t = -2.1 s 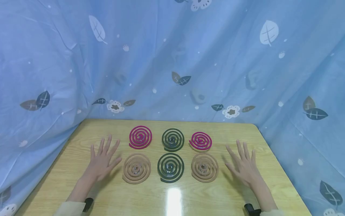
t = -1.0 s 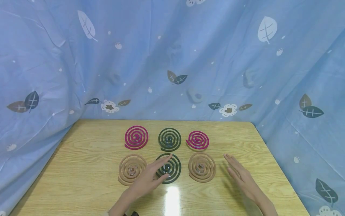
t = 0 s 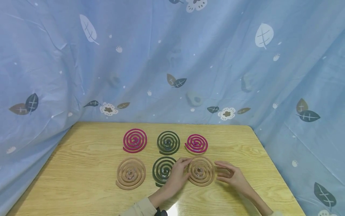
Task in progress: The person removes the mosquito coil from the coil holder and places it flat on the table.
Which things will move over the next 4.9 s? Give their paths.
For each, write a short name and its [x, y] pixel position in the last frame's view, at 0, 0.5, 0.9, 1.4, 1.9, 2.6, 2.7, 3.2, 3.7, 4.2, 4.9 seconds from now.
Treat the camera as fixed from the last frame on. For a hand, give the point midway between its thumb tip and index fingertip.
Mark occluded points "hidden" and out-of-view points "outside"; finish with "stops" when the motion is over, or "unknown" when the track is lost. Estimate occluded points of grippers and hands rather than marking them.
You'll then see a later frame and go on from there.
tan spiral mosquito coil: [201, 171] [201, 171] [201, 172] [202, 171] [203, 171] [209, 173] [210, 174] [215, 178] [220, 182] [223, 186] [223, 180]
left hand: [192, 168] [192, 168] [192, 169] [193, 169] [194, 169] [200, 174] [201, 175] [205, 178] [211, 182] [215, 186] [215, 181]
right hand: [218, 172] [215, 173] [215, 172] [216, 173] [217, 172] [223, 175] [224, 176] [230, 178] [235, 182] [237, 185] [236, 181]

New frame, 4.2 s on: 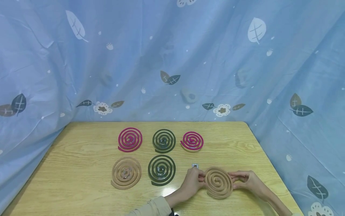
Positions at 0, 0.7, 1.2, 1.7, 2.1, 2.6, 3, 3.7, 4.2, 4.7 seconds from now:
tan spiral mosquito coil: [218, 182] [218, 177] [219, 175] [218, 174] stops
left hand: [211, 182] [211, 177] [212, 177] [210, 180] [210, 179] [210, 175] [210, 178] [209, 172] [203, 156] [197, 146]
right hand: [233, 181] [232, 177] [232, 175] [231, 175] [231, 174] [231, 174] [231, 174] [231, 172] [232, 164] [223, 154]

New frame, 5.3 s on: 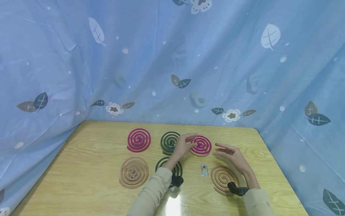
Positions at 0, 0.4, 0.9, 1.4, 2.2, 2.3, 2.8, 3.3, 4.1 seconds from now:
small magenta spiral mosquito coil: [201, 145] [201, 145] [201, 145] [201, 145] [204, 144] [204, 144] [206, 145] [206, 143] [210, 145]
left hand: [198, 140] [196, 140] [196, 142] [196, 142] [196, 140] [196, 140] [197, 143] [199, 141] [204, 144]
right hand: [219, 150] [215, 146] [212, 145] [212, 146] [214, 146] [215, 146] [216, 143] [215, 145] [222, 148]

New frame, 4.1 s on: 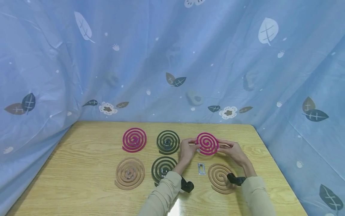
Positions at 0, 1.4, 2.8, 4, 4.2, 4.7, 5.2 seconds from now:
small magenta spiral mosquito coil: [207, 144] [216, 150] [214, 150] stops
left hand: [200, 142] [208, 150] [207, 151] [206, 148] [206, 149] [206, 148] [211, 146]
right hand: [219, 146] [228, 153] [227, 152] [225, 151] stops

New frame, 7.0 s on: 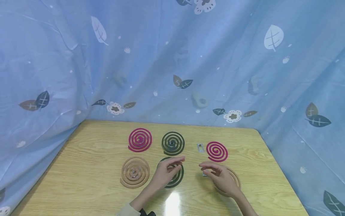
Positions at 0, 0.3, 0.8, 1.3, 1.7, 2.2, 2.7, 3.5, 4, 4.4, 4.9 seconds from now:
dark green spiral mosquito coil: [171, 172] [171, 172] [171, 172] [171, 172] [170, 172] [170, 172] [170, 173] [170, 171] [172, 172] [176, 173] [181, 176]
left hand: [184, 163] [172, 165] [158, 172] [156, 173] [157, 174] [158, 173] [158, 174] [160, 173] [161, 175] [165, 177] [170, 179]
right hand: [204, 171] [198, 172] [191, 174] [187, 177] [184, 172] [183, 171] [182, 172] [183, 172] [186, 172] [189, 174] [195, 177]

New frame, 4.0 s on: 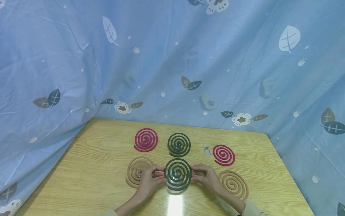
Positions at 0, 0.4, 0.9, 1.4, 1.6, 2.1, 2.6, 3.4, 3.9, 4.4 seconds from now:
dark green spiral mosquito coil: [178, 174] [181, 176] [186, 179] [191, 184] [191, 185] [193, 187] [194, 188] [193, 185] [193, 182] [193, 181]
left hand: [166, 177] [170, 179] [176, 181] [179, 187] [180, 187] [181, 188] [182, 189] [183, 187] [183, 184] [183, 183]
right hand: [191, 175] [195, 177] [200, 180] [205, 186] [206, 187] [207, 189] [208, 191] [207, 188] [207, 185] [207, 184]

